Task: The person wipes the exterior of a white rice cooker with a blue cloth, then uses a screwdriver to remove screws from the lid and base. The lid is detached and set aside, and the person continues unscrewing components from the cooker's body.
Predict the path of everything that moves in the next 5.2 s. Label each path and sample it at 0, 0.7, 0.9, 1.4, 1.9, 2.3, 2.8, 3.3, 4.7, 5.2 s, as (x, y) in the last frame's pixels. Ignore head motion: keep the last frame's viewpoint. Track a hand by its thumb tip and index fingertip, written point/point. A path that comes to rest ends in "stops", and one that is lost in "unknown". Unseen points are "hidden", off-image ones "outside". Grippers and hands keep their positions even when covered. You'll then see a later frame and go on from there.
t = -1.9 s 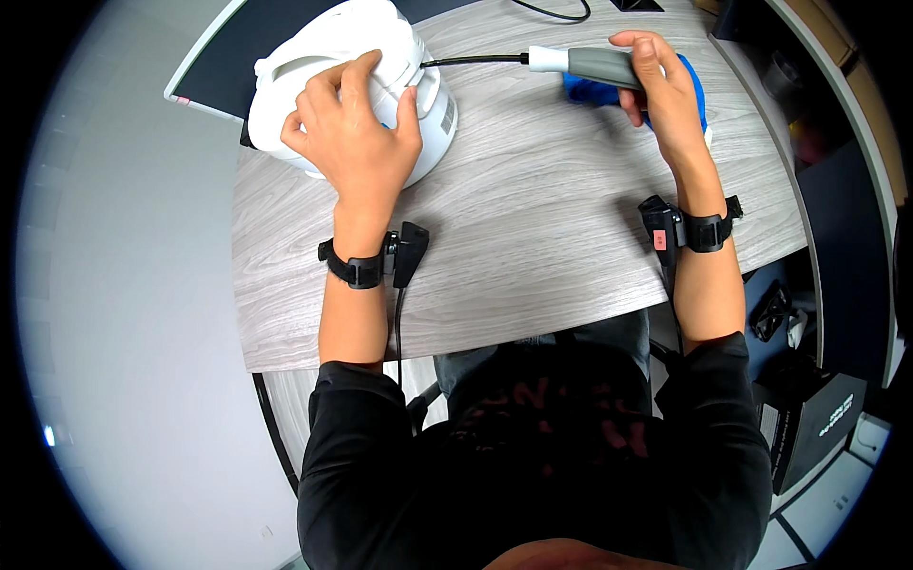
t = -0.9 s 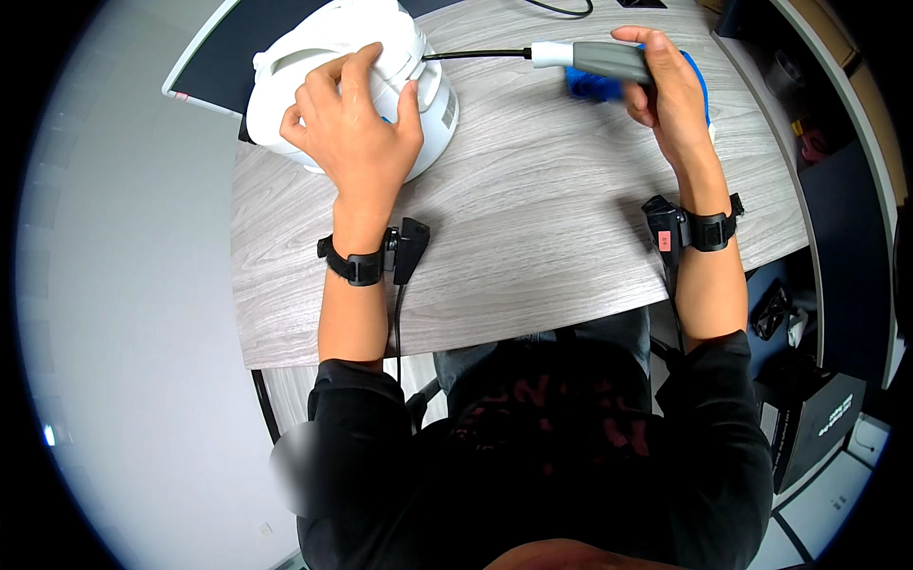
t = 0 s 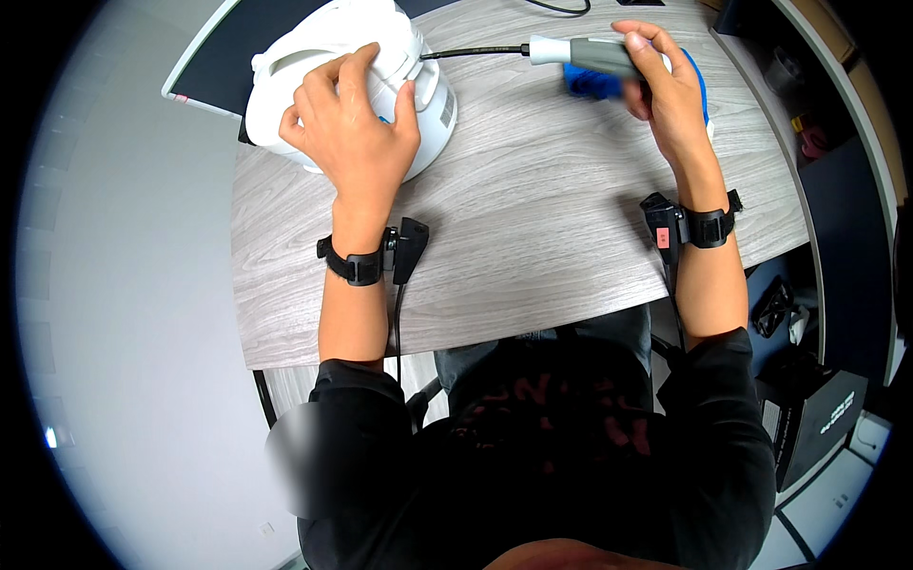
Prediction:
grey and white screwdriver: (568, 50) (569, 49) (571, 44) (573, 46) (572, 50) (575, 54) (574, 59) (572, 58) (605, 54) (622, 48)
right hand: (627, 42)/(610, 28) (629, 38)/(612, 26) (634, 33)/(617, 23) (647, 31)/(621, 18) (632, 41)/(621, 22) (639, 34)/(618, 22) (641, 35)/(613, 22) (615, 56)/(614, 26) (648, 38)/(640, 37) (661, 57)/(658, 68)

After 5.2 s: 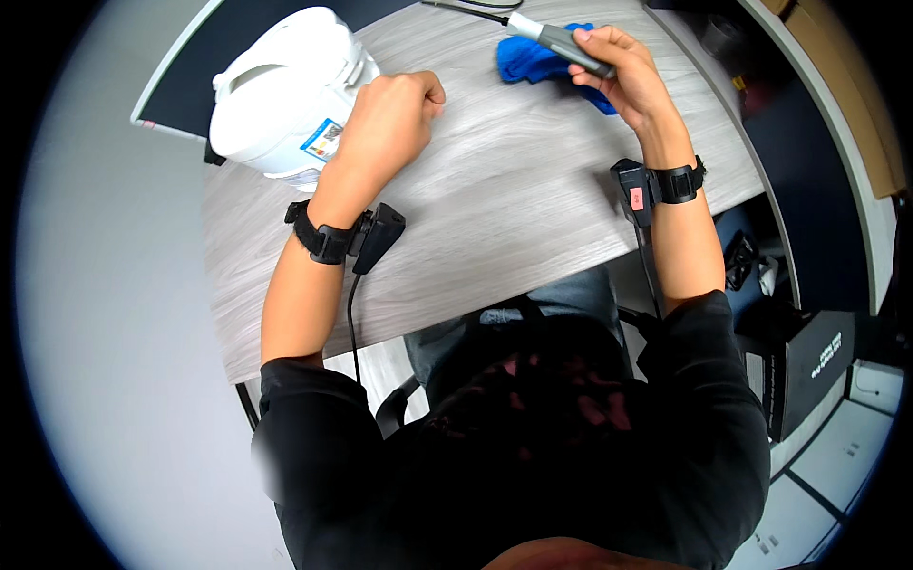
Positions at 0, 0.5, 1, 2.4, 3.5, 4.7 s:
grey and white screwdriver: (542, 33) (641, 95) (668, 118) (478, 68) hidden hidden
white rice cooker body: (314, 131) (314, 131) (314, 131) (314, 131) (352, 120) (341, 122)
white rice cooker lid: (277, 81) (277, 81) (277, 81) (277, 81) (285, 77) (308, 82)
white plastic hinge cover: (365, 71) (365, 71) (365, 71) (365, 71) (362, 95) (358, 114)
left hand: (430, 104)/(432, 101) (617, 128)/(617, 119) (640, 117)/(640, 109) (389, 125)/(387, 112) (352, 119)/(312, 86) (339, 137)/(327, 123)
right hand: (579, 34)/(579, 45) (656, 121)/(647, 97) (677, 138)/(673, 120) (473, 84)/(486, 62) (408, 91)/(410, 70) (382, 91)/(387, 83)

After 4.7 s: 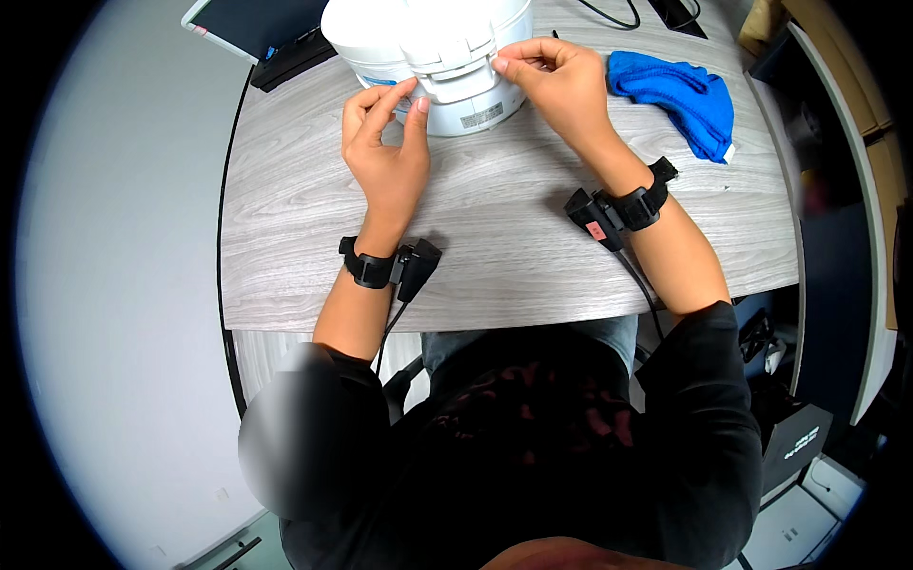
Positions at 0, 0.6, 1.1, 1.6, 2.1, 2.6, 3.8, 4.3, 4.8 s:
white plastic hinge cover: (459, 83) (458, 85) (442, 97) (440, 100) (447, 113) (444, 95) (453, 119) (649, 153) (668, 133)
left hand: (425, 101)/(416, 80) (429, 102)/(415, 83) (402, 98)/(397, 88) (401, 104)/(395, 91) (414, 124)/(402, 109) (415, 111)/(401, 94) (421, 129)/(412, 110) (567, 184)/(585, 129) (636, 174)/(638, 124)
right hand: (492, 64)/(497, 57) (487, 66)/(490, 60) (477, 84)/(481, 77) (476, 90)/(480, 82) (485, 102)/(485, 93) (486, 93)/(488, 80) (494, 118)/(490, 102) (657, 173)/(657, 158) (671, 151)/(671, 141)

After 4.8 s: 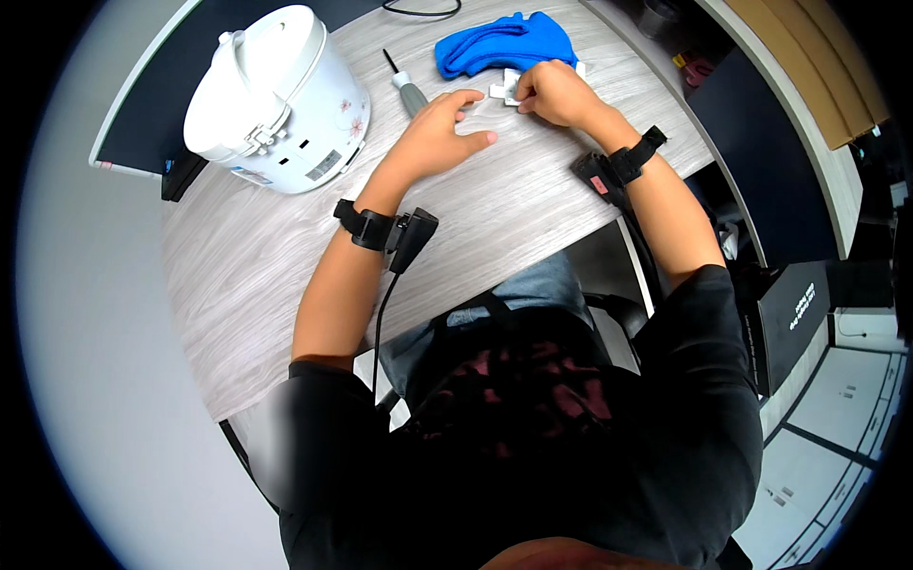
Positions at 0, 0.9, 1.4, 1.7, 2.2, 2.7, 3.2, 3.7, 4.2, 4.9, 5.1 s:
white rice cooker body: (302, 123) (302, 123) (308, 132) (303, 147) (298, 155) stops
white rice cooker lid: (253, 78) (253, 78) (242, 85) (253, 93) (248, 104) stops
white plastic hinge cover: (506, 90) (520, 70) stops
left hand: (490, 139)/(478, 96) (314, 104)/(273, 76) (288, 124)/(263, 103) (253, 164)/(233, 140) (233, 178)/(188, 147) (234, 179)/(185, 151) (227, 180)/(186, 148) (229, 181)/(188, 148) (227, 175)/(190, 146) (232, 181)/(181, 149) (230, 183)/(180, 148)
right hand: (524, 105)/(521, 97) (345, 76)/(346, 20) (335, 60)/(336, 3) (347, 65)/(329, 1) (340, 76)/(326, 11) (337, 80)/(311, 16) (337, 78)/(315, 17) (332, 84)/(312, 18) (329, 83)/(316, 16) (337, 88)/(321, 17) (338, 92)/(324, 10)

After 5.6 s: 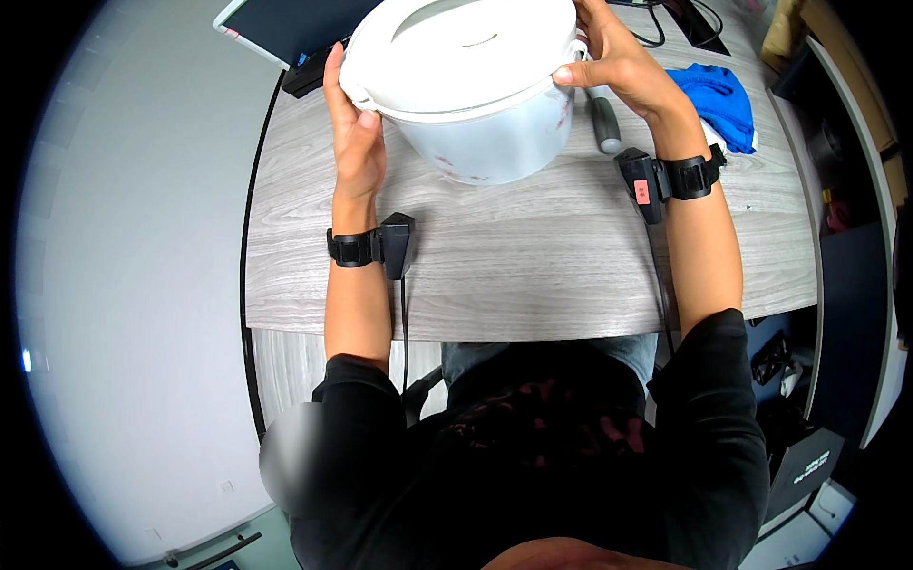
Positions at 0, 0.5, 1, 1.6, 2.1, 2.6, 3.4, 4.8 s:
white rice cooker body: (476, 128) (480, 130) (472, 107) stops
white rice cooker lid: (458, 48) (460, 49) (458, 51) (460, 43) (447, 30) (215, 120) (315, 207) (302, 202)
left hand: (385, 111)/(334, 47) (395, 105)/(335, 51) (402, 107)/(339, 52) (403, 106)/(333, 49) (382, 103)/(335, 42) (170, 207)/(185, 164) (274, 240)/(269, 224) (510, 174)/(515, 153)
right hand: (557, 82)/outside (553, 83)/outside (560, 74)/outside (562, 61)/outside (553, 45)/outside (289, 72)/outside (360, 168)/(374, 180) (596, 135)/(624, 125)

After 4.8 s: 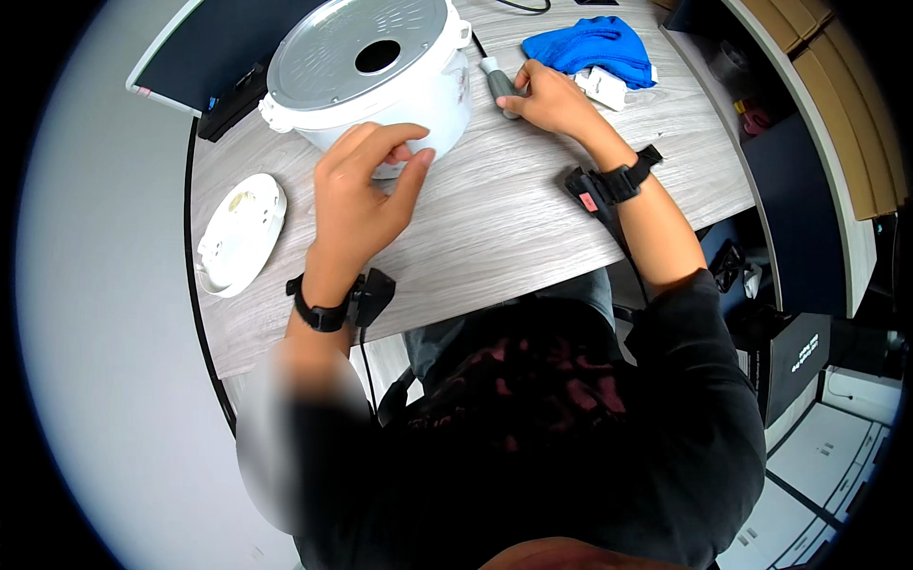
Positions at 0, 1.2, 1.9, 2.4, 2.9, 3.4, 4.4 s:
grey and white screwdriver: (496, 78) (496, 115) (387, 12) outside outside outside outside
left hand: (421, 153)/(421, 133) (493, 161)/(499, 144) (361, 111)/(337, 85) (359, 111)/(341, 98) (359, 69)/(357, 49) (368, 69)/(369, 59) (369, 68)/(375, 69)
right hand: (498, 105)/(523, 90) (464, 38)/(465, 29) (347, 20)/(368, 49) outside outside outside outside/(307, 5)

